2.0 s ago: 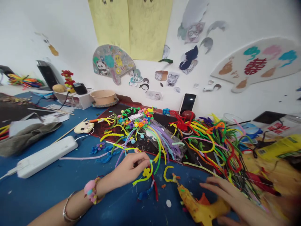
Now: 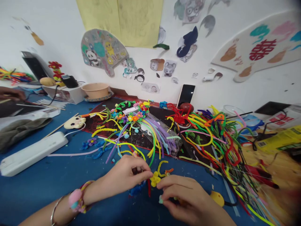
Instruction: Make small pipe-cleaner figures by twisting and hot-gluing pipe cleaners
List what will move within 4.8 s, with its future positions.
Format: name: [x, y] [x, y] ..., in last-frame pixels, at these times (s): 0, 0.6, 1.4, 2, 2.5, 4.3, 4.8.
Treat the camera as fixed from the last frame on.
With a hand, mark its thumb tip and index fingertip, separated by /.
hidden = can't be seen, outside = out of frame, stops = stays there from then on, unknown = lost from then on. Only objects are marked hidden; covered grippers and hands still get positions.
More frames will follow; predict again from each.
yellow pipe-cleaner flower: [155, 180] [154, 174] [155, 182] [155, 183] [155, 185] [150, 165] [149, 164]
yellow hot glue gun: [200, 201] [200, 201] [200, 201] [200, 201] [200, 201] [202, 185] [214, 192]
small mint-green pom-pom: [161, 200] [163, 206] [165, 189] [162, 197] [161, 199] hidden hidden
left hand: [152, 173]/[149, 179] [150, 185]/[153, 169] [152, 192]/[156, 176] [152, 192]/[156, 178] [151, 193]/[157, 180] [148, 169]/[150, 162] [146, 167]/[149, 160]
right hand: [167, 201]/[163, 205] [167, 205]/[163, 209] [169, 190]/[166, 192] [166, 197]/[163, 199] [165, 198]/[162, 201] [205, 214]/[190, 189] [203, 201]/[194, 183]

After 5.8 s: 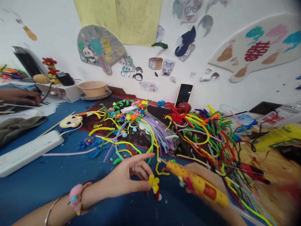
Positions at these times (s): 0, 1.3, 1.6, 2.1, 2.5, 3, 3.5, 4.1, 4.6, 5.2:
yellow pipe-cleaner flower: [153, 183] [146, 170] [144, 159] [145, 161] [147, 165] [148, 167] stops
yellow hot glue gun: [198, 183] [201, 174] [198, 170] [200, 168] [210, 162] [189, 178] [183, 177] stops
left hand: [151, 190]/[156, 157] [143, 175]/[147, 156] [144, 163]/[140, 154] [145, 164]/[141, 157] [147, 168]/[144, 161] [146, 171]/[146, 163] [146, 172]/[147, 166] stops
right hand: [182, 189]/[182, 177] [196, 182]/[185, 176] [192, 172]/[188, 173] [195, 172]/[191, 168] [200, 169]/[193, 166] [188, 190]/[186, 188] [179, 187]/[183, 188] [179, 185]/[181, 188] [179, 185]/[182, 187] [177, 183]/[183, 187]

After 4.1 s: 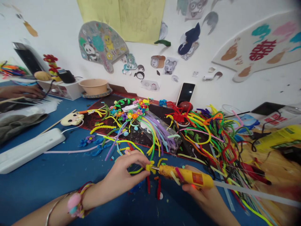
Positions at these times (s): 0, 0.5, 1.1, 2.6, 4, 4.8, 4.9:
yellow pipe-cleaner flower: [150, 168] [151, 168] [150, 167] [154, 172] [155, 174] stops
yellow hot glue gun: [186, 176] [187, 177] [186, 177] [179, 187] stops
left hand: [148, 171]/[149, 165] [148, 171]/[150, 166] [148, 170]/[151, 166] [151, 175]/[153, 170] [153, 178]/[156, 176] stops
right hand: [181, 184]/[184, 187] [182, 185]/[184, 186] [179, 183]/[185, 186] [186, 166]/[181, 169] [161, 176]/[159, 177] [160, 177]/[158, 165] [160, 177]/[157, 166]

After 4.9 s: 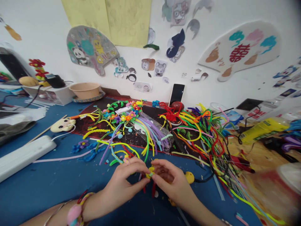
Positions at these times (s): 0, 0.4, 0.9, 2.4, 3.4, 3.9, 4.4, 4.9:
left hand: [147, 177]/[150, 175] [148, 180]/[152, 178] [148, 181]/[153, 182] [149, 175]/[147, 166] [148, 175]/[152, 167] [148, 175]/[151, 164] [149, 177]/[151, 163] [150, 179]/[152, 167]
right hand: [153, 175]/[151, 165] [155, 176]/[152, 167] [156, 179]/[150, 167] [155, 177]/[151, 166] [156, 175]/[152, 173] [157, 177]/[152, 176] [155, 177]/[152, 177] [154, 178]/[152, 180]

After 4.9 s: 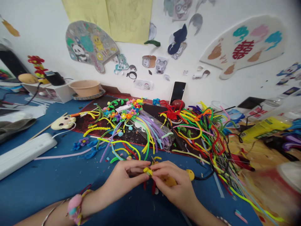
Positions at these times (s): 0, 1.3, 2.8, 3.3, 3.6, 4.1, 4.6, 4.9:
yellow pipe-cleaner flower: [148, 171] [146, 174] [146, 171] [148, 171] [151, 171] [151, 175] [151, 179] [151, 181]
small mint-green pom-pom: hidden hidden hidden hidden [151, 171] [151, 175] [151, 179] [152, 180]
left hand: [151, 177]/[153, 165] [145, 175]/[149, 162] [145, 171]/[147, 161] [147, 171]/[148, 159] [149, 181]/[151, 161] [148, 179]/[153, 175] [149, 183]/[153, 180] [147, 183]/[153, 184]
right hand: [155, 176]/[152, 178] [154, 178]/[151, 180] [152, 177]/[148, 177] [154, 175]/[150, 177] [158, 171]/[159, 177] [157, 174]/[155, 175] [156, 175]/[153, 180] [156, 177]/[154, 183]

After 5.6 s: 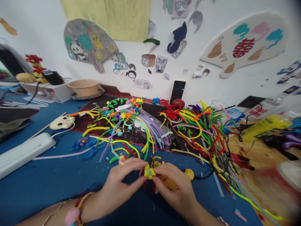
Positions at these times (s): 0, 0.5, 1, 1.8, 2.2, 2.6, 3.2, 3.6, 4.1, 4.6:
yellow pipe-cleaner flower: [150, 173] [149, 174] [148, 174] [149, 181] [151, 183] [151, 184] [150, 183] [153, 187] [152, 188] [152, 183]
small mint-green pom-pom: [149, 173] [148, 174] [148, 174] [151, 181] [152, 183] [153, 184] [153, 185] [154, 185] [153, 188] [152, 183]
left hand: [144, 176]/[148, 167] [145, 176]/[149, 168] [147, 178]/[150, 168] [149, 185]/[152, 177] [151, 186]/[153, 180] [150, 187]/[154, 182] [151, 187]/[154, 179] [151, 192]/[155, 185] [151, 192]/[154, 190] [149, 187]/[151, 184]
right hand: [155, 176]/[152, 173] [154, 178]/[150, 174] [156, 179]/[150, 176] [158, 181]/[150, 185] [157, 188]/[154, 191] [156, 192]/[154, 195] [157, 191]/[153, 192] [161, 189]/[157, 191] [159, 192]/[157, 196] [161, 191]/[157, 188]

